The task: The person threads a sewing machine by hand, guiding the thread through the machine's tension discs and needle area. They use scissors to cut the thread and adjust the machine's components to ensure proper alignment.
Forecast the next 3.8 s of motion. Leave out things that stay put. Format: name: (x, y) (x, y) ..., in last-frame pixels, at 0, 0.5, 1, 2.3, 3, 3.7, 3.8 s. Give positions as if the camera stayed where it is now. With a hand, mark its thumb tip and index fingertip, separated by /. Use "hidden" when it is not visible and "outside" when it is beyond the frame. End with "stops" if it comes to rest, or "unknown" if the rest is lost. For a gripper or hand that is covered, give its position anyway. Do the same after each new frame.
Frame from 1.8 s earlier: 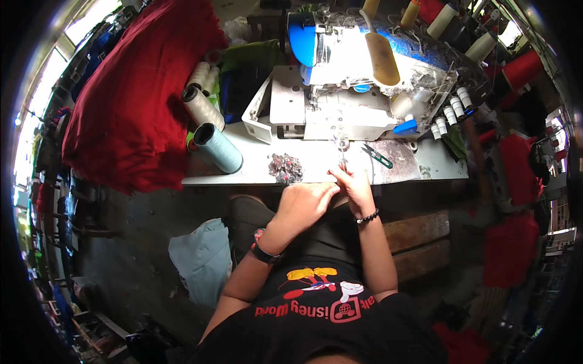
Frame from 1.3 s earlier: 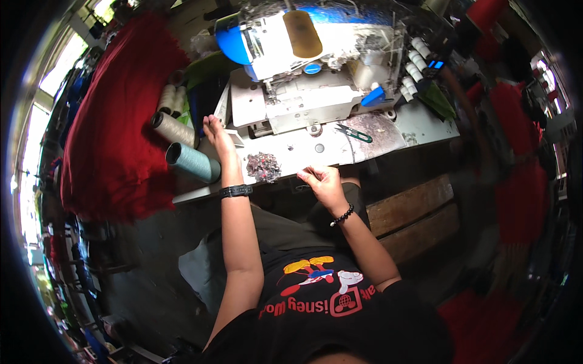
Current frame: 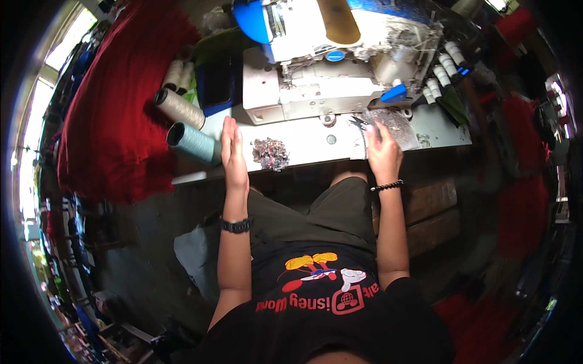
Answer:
metal tweezers: (368, 125) (303, 152) (287, 164) hidden (353, 137) (348, 124) (344, 125)
left hand: (237, 132)/(229, 119) (286, 173)/(254, 134) (280, 162)/(270, 137) (290, 180)/(294, 181) (286, 176)/(284, 173) (292, 160)/(294, 148) (288, 153)/(291, 145)
right hand: (368, 130)/(373, 125) (313, 164)/(313, 152) (290, 173)/(287, 156) (298, 185)/(296, 190) (360, 151)/(359, 142) (359, 129)/(357, 126) (351, 129)/(351, 127)

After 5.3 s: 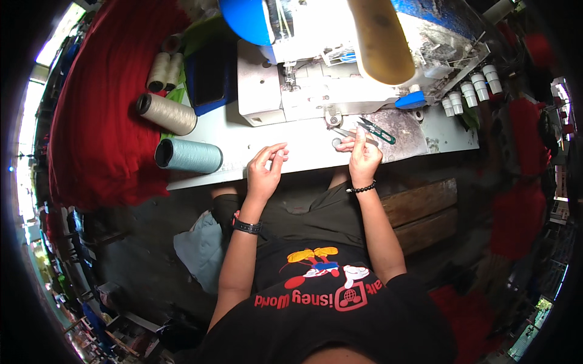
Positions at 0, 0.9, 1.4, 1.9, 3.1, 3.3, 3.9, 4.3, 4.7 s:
metal tweezers: (348, 134) (345, 132) (338, 135) (342, 140) (327, 136) (324, 137) (324, 143) (326, 188) (307, 193)
left hand: (282, 151)/(285, 145) (311, 145)/(305, 132) (315, 133)/(311, 129) (316, 140)/(310, 130) (321, 129)/(315, 118) (319, 126)/(313, 117) (313, 127)/(311, 120) (305, 167)/(303, 165) (292, 193)/(292, 176)
right hand: (360, 133)/(349, 134) (350, 133)/(349, 129) (341, 136)/(341, 131) (350, 143)/(350, 139) (331, 146)/(332, 138) (325, 147)/(329, 138) (326, 156)/(329, 146) (329, 199)/(331, 190) (306, 196)/(307, 190)

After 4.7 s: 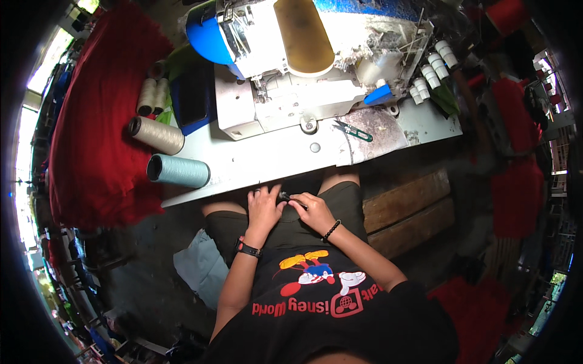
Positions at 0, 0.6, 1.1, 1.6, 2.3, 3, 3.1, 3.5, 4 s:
metal tweezers: (293, 200) (336, 167) hidden hidden hidden hidden hidden hidden hidden
left hand: (280, 203)/(278, 187) (282, 196)/(274, 185) (306, 195)/(305, 179) (292, 164)/(292, 155) (290, 166)/(291, 156) (294, 160)/(294, 149) (293, 161)/(295, 150) (280, 175)/(281, 167) (293, 161)/(294, 151)
right hand: (292, 203)/(293, 198) (338, 173)/(339, 169) (333, 141)/(331, 132) (331, 137)/(328, 132) (313, 145)/(310, 141) (312, 145)/(308, 138) (311, 145)/(307, 138) (311, 136)/(310, 137) (326, 132)/(322, 131)

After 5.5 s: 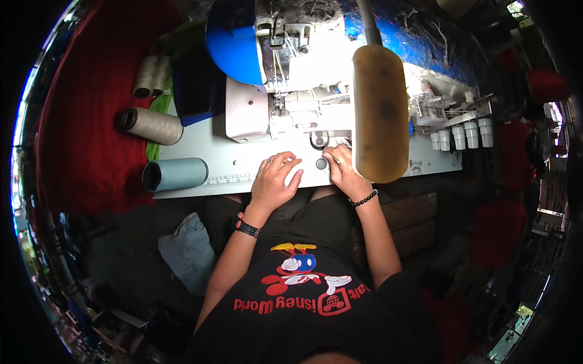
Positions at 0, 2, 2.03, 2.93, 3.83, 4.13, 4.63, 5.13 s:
metal tweezers: (326, 151) (321, 203) (320, 205) (398, 170) (362, 149) (379, 133) hidden hidden
green cleaning cloth: hidden (463, 140) (463, 140) (463, 140) (463, 140) (463, 140) (463, 140) (456, 123)
left hand: (299, 172)/(300, 163) (295, 203)/(294, 196) (292, 202)/(291, 196) (285, 206)/(285, 191) (290, 206)/(290, 194) (296, 206)/(297, 193) (277, 192)/(277, 181) (241, 197)/(242, 187)
right hand: (334, 155)/(332, 152) (319, 205)/(315, 200) (319, 206)/(314, 201) (398, 172)/(399, 167) (376, 159)/(374, 150) (393, 137)/(385, 135) (394, 138)/(392, 153) (441, 121)/(443, 121)

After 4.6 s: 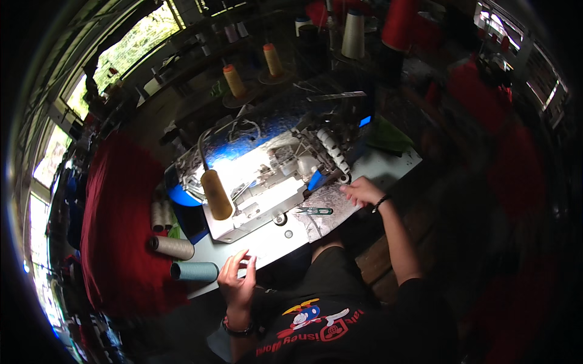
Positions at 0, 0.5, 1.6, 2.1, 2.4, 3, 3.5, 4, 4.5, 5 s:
green cleaning cloth: (387, 137) (389, 131) (403, 200) (182, 158) (206, 143) (260, 109) (323, 79) (299, 79) (278, 96) (260, 122)
yellowish gooseneck lamp: (217, 195) (217, 195) (226, 191) (178, 90) (178, 72) (174, 79) (181, 88) (184, 97) (172, 101) (173, 97)
left hand: (252, 259)/(247, 251) (226, 266)/(223, 259) (227, 215)/(243, 187) (177, 117)/(193, 85) (179, 80)/(187, 71) (178, 90)/(183, 75) (195, 107)/(193, 92) (196, 114)/(197, 91) (195, 110)/(167, 102) (189, 114)/(188, 99)
right hand: (344, 183)/(352, 195) (386, 139)/(390, 137) (453, 199)/(442, 182) (287, 127)/(278, 101) (201, 143)/(202, 136) (249, 107)/(263, 104) (286, 96)/(293, 82) (288, 87)/(297, 72) (277, 97)/(287, 76) (272, 106)/(282, 78)

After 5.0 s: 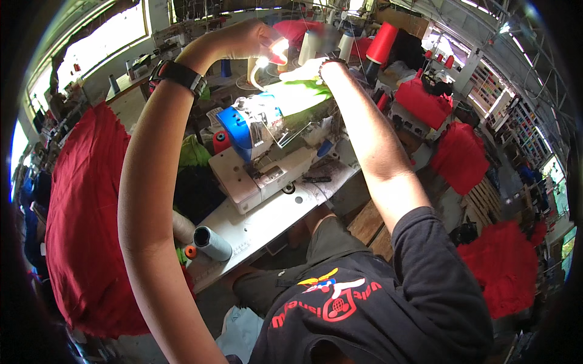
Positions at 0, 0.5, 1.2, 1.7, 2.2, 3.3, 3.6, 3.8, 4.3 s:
green cleaning cloth: (297, 95) (274, 110) (272, 104) (273, 86) (261, 58) (281, 104) (272, 110) (271, 112) (283, 107)
yellowish gooseneck lamp: (277, 47) (273, 51) (266, 52) (276, 60) stops
left hand: (283, 63)/(274, 56) (274, 66)/(283, 48) (269, 66)/(276, 49) (273, 78)/(282, 56) (273, 84)/(278, 59) (281, 82)/(282, 58) stops
right hand: (296, 88)/(300, 72) (284, 124)/(283, 97) (270, 111)/(268, 94) (266, 92)/(278, 92) (259, 65)/(263, 61) (286, 120)/(270, 121) (275, 126)/(261, 121) (277, 132)/(259, 129) (291, 120)/(270, 117)

